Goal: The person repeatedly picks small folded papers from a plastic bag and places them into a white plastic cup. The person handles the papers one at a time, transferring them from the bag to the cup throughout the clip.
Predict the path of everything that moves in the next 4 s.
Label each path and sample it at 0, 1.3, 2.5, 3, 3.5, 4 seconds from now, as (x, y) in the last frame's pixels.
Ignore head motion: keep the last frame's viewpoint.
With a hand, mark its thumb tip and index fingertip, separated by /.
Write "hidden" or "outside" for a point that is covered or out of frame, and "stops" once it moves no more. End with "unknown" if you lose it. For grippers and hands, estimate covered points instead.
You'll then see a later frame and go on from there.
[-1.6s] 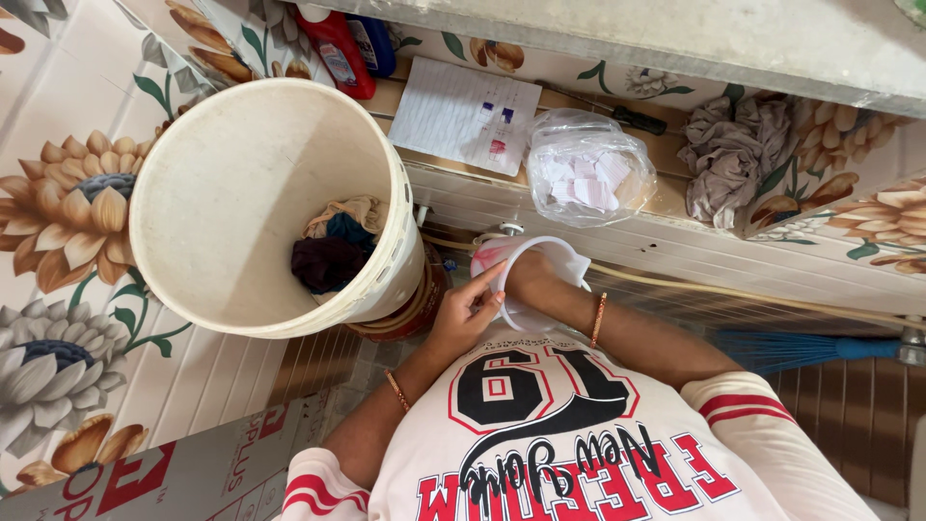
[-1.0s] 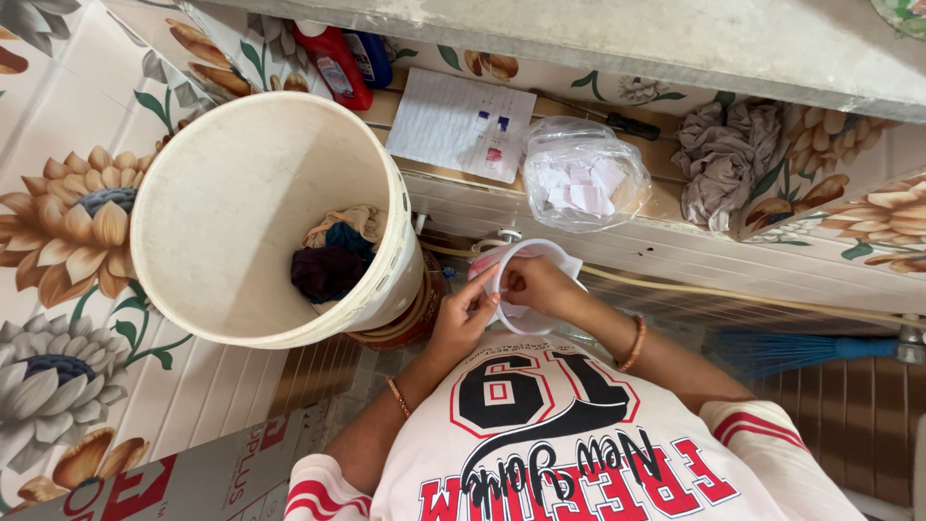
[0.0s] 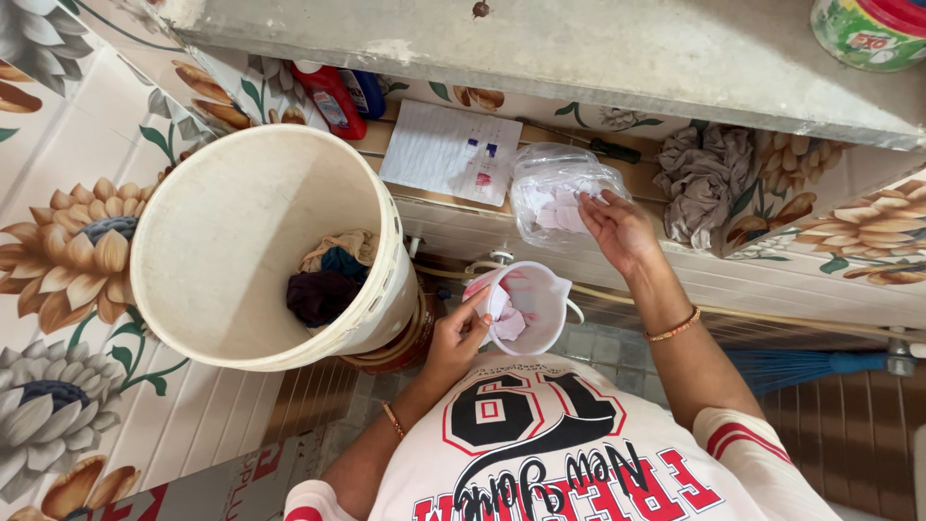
small folded paper: hidden hidden (553, 269) (584, 211) (578, 211) (569, 208)
right hand: (603, 205)/(601, 190) (528, 345)/(506, 320) (563, 280)/(557, 268) (597, 206)/(604, 198) (595, 206)/(594, 197) (580, 226)/(585, 191)

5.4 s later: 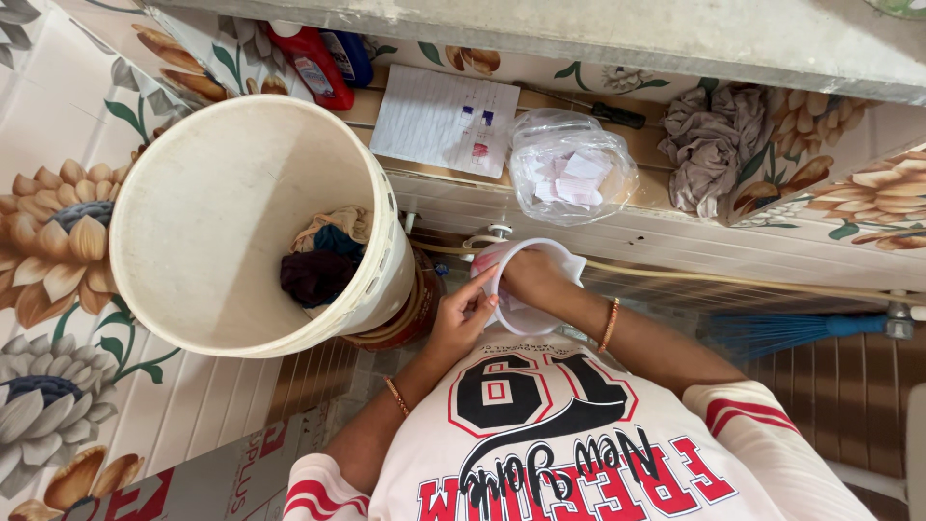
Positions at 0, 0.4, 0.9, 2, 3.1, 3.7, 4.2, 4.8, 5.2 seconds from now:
small folded paper: hidden (519, 268) (546, 241) hidden hidden hidden hidden hidden hidden
small folded paper: hidden hidden hidden hidden hidden hidden (571, 208) (580, 178) hidden
right hand: (494, 280)/(484, 265) (525, 273)/(522, 261) (563, 232)/(560, 233) (562, 230)/(562, 216) (503, 287)/(499, 282) (512, 290)/(504, 283) (583, 201)/(581, 189) (607, 182)/(607, 162) (535, 277)/(524, 259)

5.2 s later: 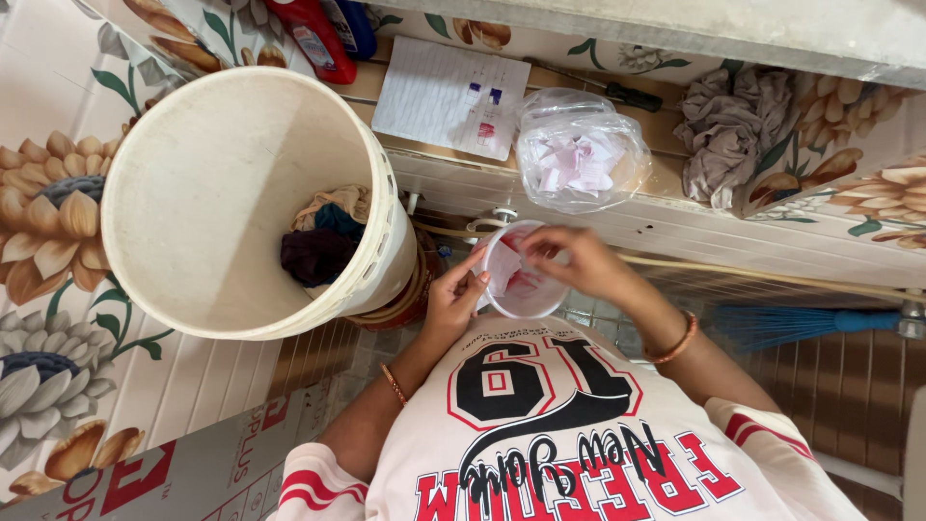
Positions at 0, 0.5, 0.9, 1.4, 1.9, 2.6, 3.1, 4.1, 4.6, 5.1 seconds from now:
small folded paper: hidden hidden hidden (497, 262) (590, 188) hidden hidden hidden hidden hidden
small folded paper: hidden hidden hidden hidden hidden hidden hidden hidden (517, 261) (589, 159)
left hand: (486, 278)/(486, 252) (490, 282)/(491, 255) (490, 284)/(492, 257) (486, 279)/(487, 255) (485, 280)/(485, 251) (484, 278)/(483, 250) (490, 289)/(491, 258) (491, 297)/(493, 265) (486, 282)/(486, 252) (485, 277)/(484, 247)
right hand: (535, 266)/(525, 247) (513, 270)/(516, 258) (513, 268)/(510, 256) (513, 272)/(507, 263) (579, 199)/(579, 189) (561, 202)/(560, 179) (515, 292)/(510, 276) (498, 283)/(486, 261) (527, 265)/(520, 246) (609, 159)/(604, 146)

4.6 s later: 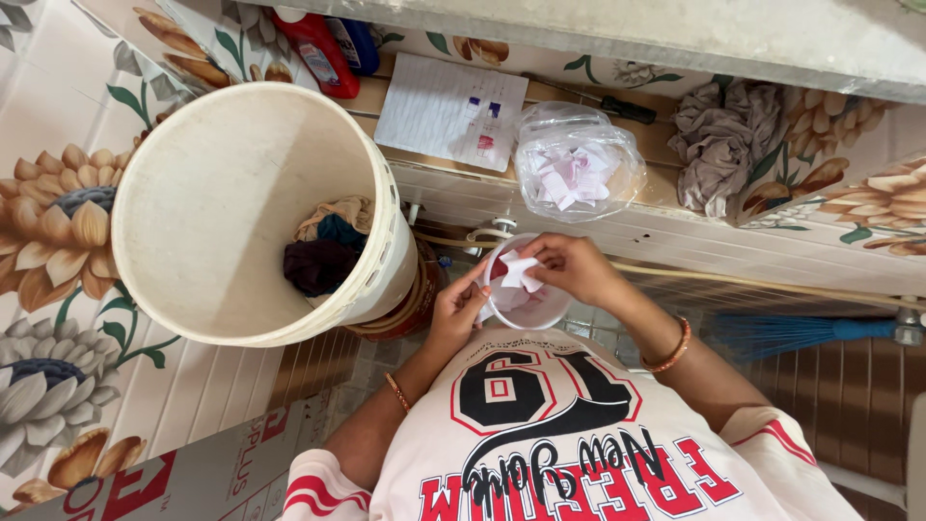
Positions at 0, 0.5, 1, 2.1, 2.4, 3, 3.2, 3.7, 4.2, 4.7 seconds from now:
white plastic mug with red stain: (527, 282) (529, 278) (526, 275) (551, 282) (551, 285) (547, 287) (548, 285) (563, 282) (572, 287) (576, 289)
small folded paper: (519, 272) (589, 171) hidden hidden hidden hidden hidden hidden hidden hidden
small folded paper: hidden hidden hidden hidden hidden hidden hidden (580, 283) (585, 158) hidden
left hand: (489, 292)/(488, 263) (487, 288)/(487, 258) (485, 286)/(485, 257) (519, 271)/(522, 247) (551, 290)/(568, 268) (543, 286)/(542, 289) (553, 281)/(552, 284) (575, 283)/(572, 273) (570, 175)/(574, 166) (555, 172)/(571, 152)
right hand: (530, 276)/(522, 257) (609, 171)/(603, 159) (569, 163)/(562, 136) (588, 273)/(600, 278) (586, 283)/(601, 290) (586, 291)/(601, 298) (587, 291)/(600, 297) (600, 289)/(612, 295) (610, 300)/(621, 306) (614, 302)/(625, 307)

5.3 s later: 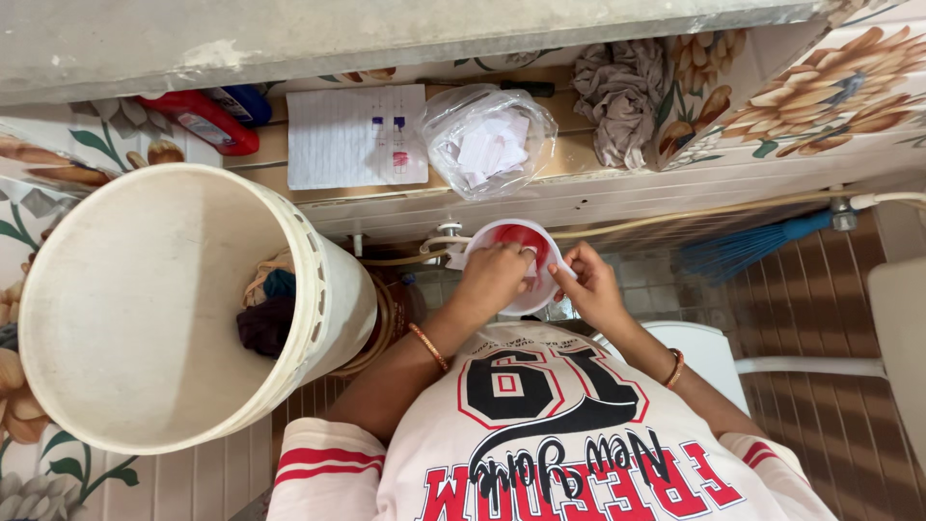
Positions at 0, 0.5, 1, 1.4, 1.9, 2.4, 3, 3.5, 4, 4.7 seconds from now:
white plastic mug with red stain: (514, 266) (501, 274) (500, 277) (507, 272) (527, 266) (535, 265) (525, 263) (504, 280) stops
left hand: (526, 287)/(526, 263) (505, 273)/(508, 268) (513, 270)/(512, 272) (509, 261)/(513, 257) (490, 159)/(495, 152) (502, 164)/(507, 154) (541, 259)/(536, 250) (524, 262)/(526, 254) (512, 277)/(516, 268) (511, 274)/(512, 274)
right hand: (552, 268)/(562, 269) (541, 276)/(549, 276) (538, 277)/(547, 277) (545, 272)/(553, 270) (567, 269)/(575, 270) (575, 267)/(583, 271) (564, 266)/(573, 268) (542, 285)/(550, 284) (539, 286)/(548, 285) (542, 278)/(550, 278)

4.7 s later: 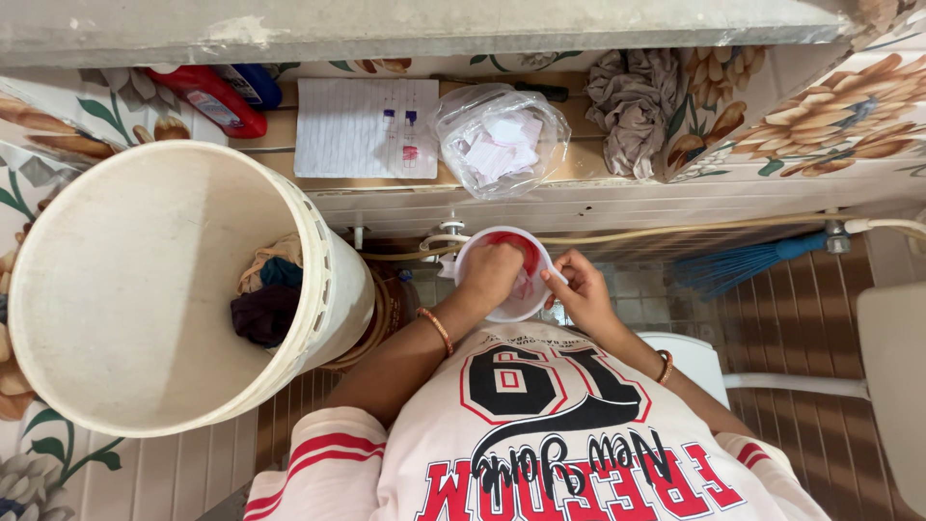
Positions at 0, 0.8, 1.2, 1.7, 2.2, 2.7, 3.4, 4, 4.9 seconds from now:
white plastic mug with red stain: (505, 274) (525, 272) (529, 267) (524, 262) (523, 270) (517, 274) (515, 275) (527, 267) (598, 236)
small folded paper: hidden (531, 281) (529, 272) hidden hidden hidden (523, 276) (536, 201) hidden
left hand: (513, 269)/(514, 269) (505, 142)/(501, 119) (545, 197)/(544, 183) (529, 274)/(535, 251) (527, 269)/(532, 263) (508, 283)/(518, 274) (514, 273)/(513, 274) (524, 219)/(523, 215) (485, 179)/(481, 138)
right hand: (545, 275)/(553, 275) (565, 276)/(572, 277) (570, 273)/(577, 274) (565, 269)/(571, 271) (562, 273)/(568, 274) (557, 276)/(563, 277) (556, 277)/(560, 279) (567, 269)/(572, 272) (649, 251)/(647, 254)

